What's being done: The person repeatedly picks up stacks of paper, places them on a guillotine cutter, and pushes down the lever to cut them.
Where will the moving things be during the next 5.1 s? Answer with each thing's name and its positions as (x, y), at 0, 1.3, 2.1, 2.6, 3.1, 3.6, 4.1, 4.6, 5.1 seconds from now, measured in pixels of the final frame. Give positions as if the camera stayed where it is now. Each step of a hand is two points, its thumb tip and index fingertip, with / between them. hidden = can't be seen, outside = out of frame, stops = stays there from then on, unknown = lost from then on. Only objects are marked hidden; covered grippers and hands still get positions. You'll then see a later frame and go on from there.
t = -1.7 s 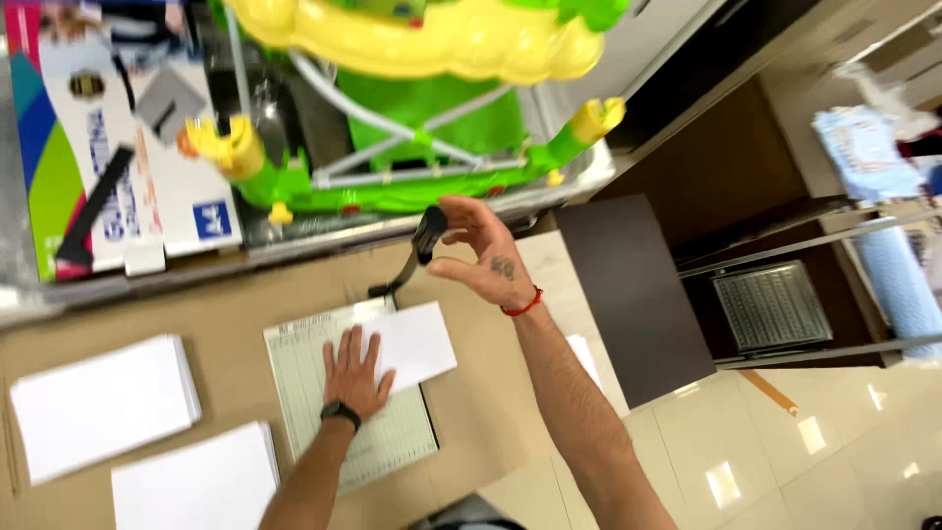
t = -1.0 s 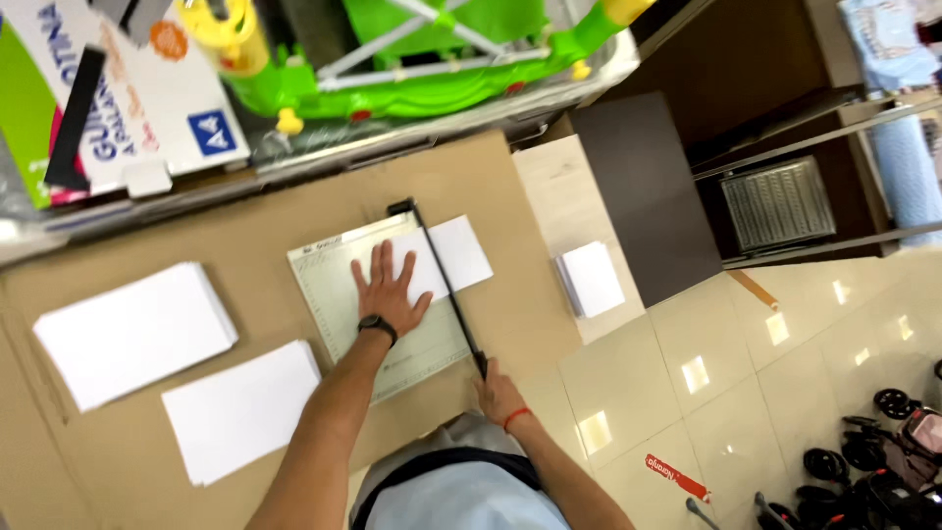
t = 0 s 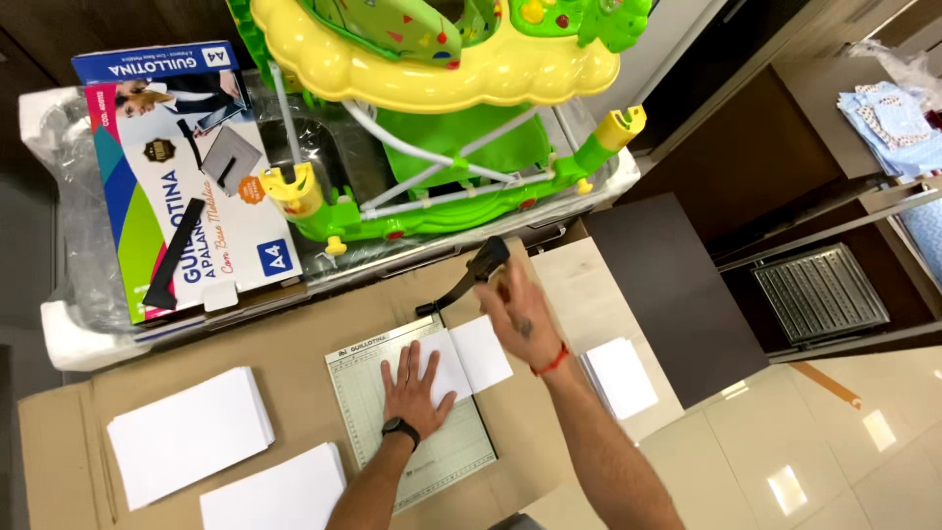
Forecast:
white paper sheet: (459, 362) (487, 351) stops
white paper sheet: (274, 496) (274, 496) (274, 496) (271, 509) (266, 513) (266, 510) (265, 512) (272, 499) (265, 516)
left hand: (457, 388)/(438, 343) (491, 438)/(474, 424) outside outside outside outside outside outside outside
right hand: (482, 284)/(493, 269) outside/(424, 503) outside/(297, 528) outside/(265, 527) outside/(251, 521) outside/(243, 507) outside/(238, 518) outside/(248, 505) (305, 505)/(291, 510)

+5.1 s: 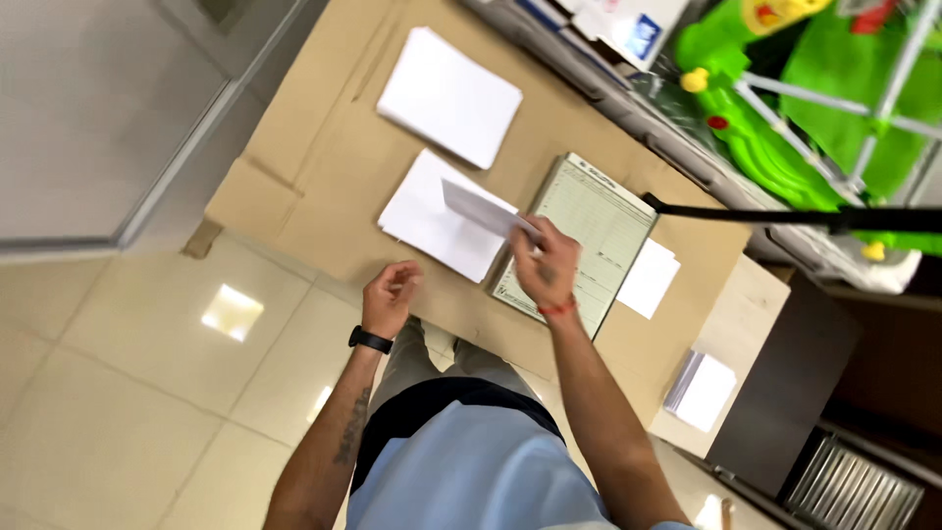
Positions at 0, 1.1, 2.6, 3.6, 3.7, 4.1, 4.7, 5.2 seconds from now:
black guillotine cutter lever: (802, 218) (802, 218) (802, 218) (602, 298) (601, 297) (606, 301) (789, 273) (777, 231)
white paper sheet: (489, 211) (611, 290) (627, 267) (635, 271) (638, 271) (641, 273) (642, 268) (634, 270)
left hand: (419, 276)/(415, 258) (577, 265)/(583, 253) (600, 259)/(610, 237) (613, 266)/(620, 238) (612, 268)/(619, 240) (618, 269)/(627, 241) (624, 263)/(636, 234) (614, 264)/(625, 236)
right hand: (519, 233)/(512, 227) (641, 304)/(643, 304) (665, 268)/(668, 270) (563, 378)/(575, 379) (559, 377)/(569, 380) (563, 378)/(576, 377) (792, 289)/(814, 283) (676, 286)/(684, 279)

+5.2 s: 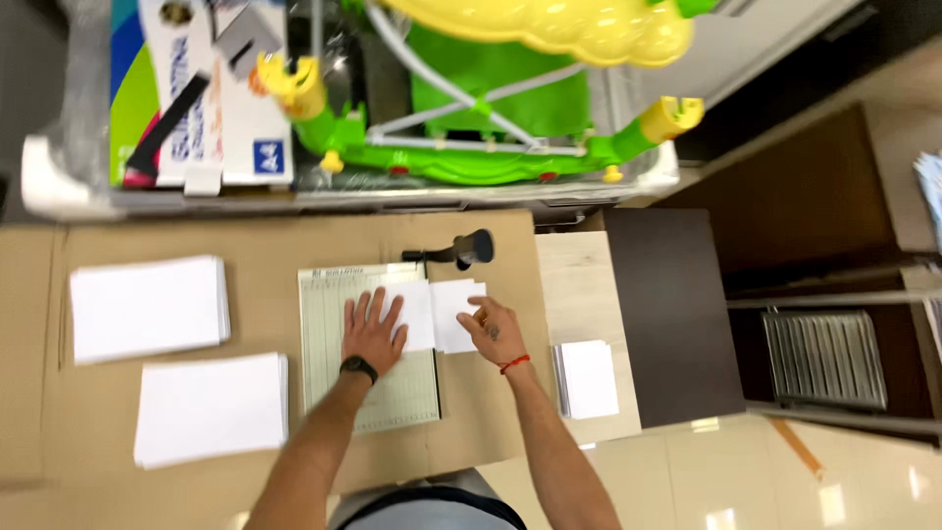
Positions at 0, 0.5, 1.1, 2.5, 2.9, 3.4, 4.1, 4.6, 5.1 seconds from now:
white paper sheet: (431, 315) (456, 310) (448, 316) stops
white paper sheet: (210, 408) (210, 408) (210, 408) (151, 425) (164, 416) (165, 412) (149, 417) (295, 438) (371, 416)
left hand: (409, 323)/(403, 293) (430, 331)/(418, 301) (376, 424)/(367, 402) (215, 480)/(223, 466) (220, 476)/(226, 464) (213, 485)/(218, 472) (217, 485)/(220, 472) (284, 443)/(282, 428) (339, 404)/(350, 397)
right hand: (457, 313)/(467, 299) (468, 330)/(469, 334) (332, 393)/(343, 389) (178, 451)/(180, 399) (196, 422)/(191, 399) (193, 440)/(178, 402) (189, 409)/(192, 395) (370, 418)/(374, 399) (415, 402)/(413, 395)

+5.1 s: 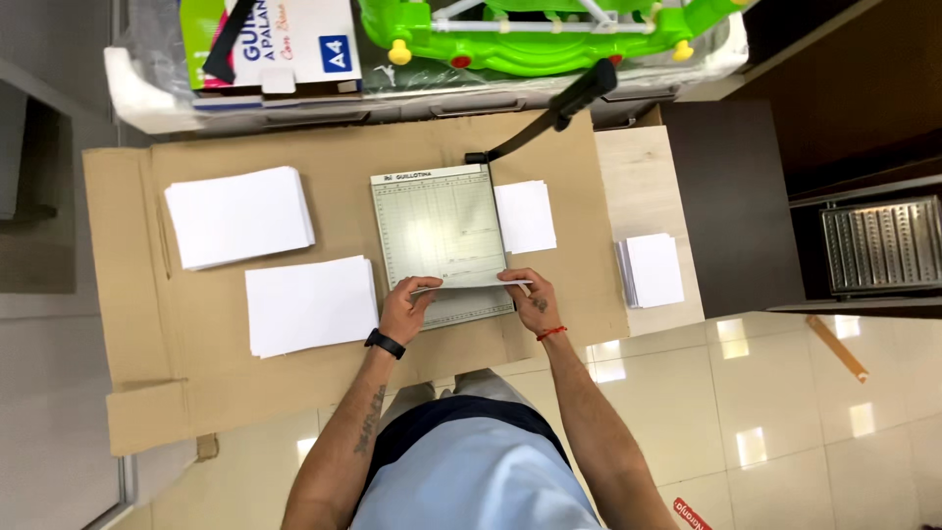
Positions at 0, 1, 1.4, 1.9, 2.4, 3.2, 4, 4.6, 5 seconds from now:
white paper sheet: (471, 286) (511, 218) (504, 228) (508, 220) (508, 216) (505, 221) (511, 215) (508, 217) (503, 223)
left hand: (431, 285)/(441, 279) (473, 219)/(468, 199) stops
right hand: (502, 282)/(501, 275) (533, 215)/(539, 217) (533, 228)/(535, 235) (529, 218)/(535, 228) (528, 212)/(534, 220) (527, 219)/(529, 228) (525, 211)/(534, 201) (525, 208)/(530, 205) (529, 223)/(532, 219)

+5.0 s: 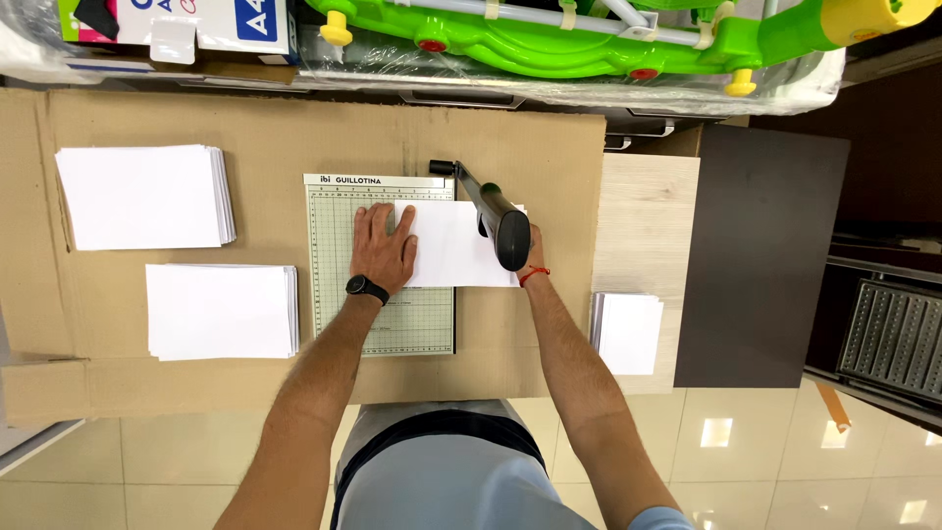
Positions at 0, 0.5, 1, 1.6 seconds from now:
black guillotine cutter lever: (495, 213) (495, 213) (495, 213) (462, 277)
left hand: (416, 233)/(413, 206) (419, 234)/(416, 207) (432, 234)/(431, 202) (438, 258)/(436, 208)
right hand: (502, 230)/(507, 227) (507, 227)/(504, 236) (580, 163)/(562, 151) (453, 379)/(472, 385)

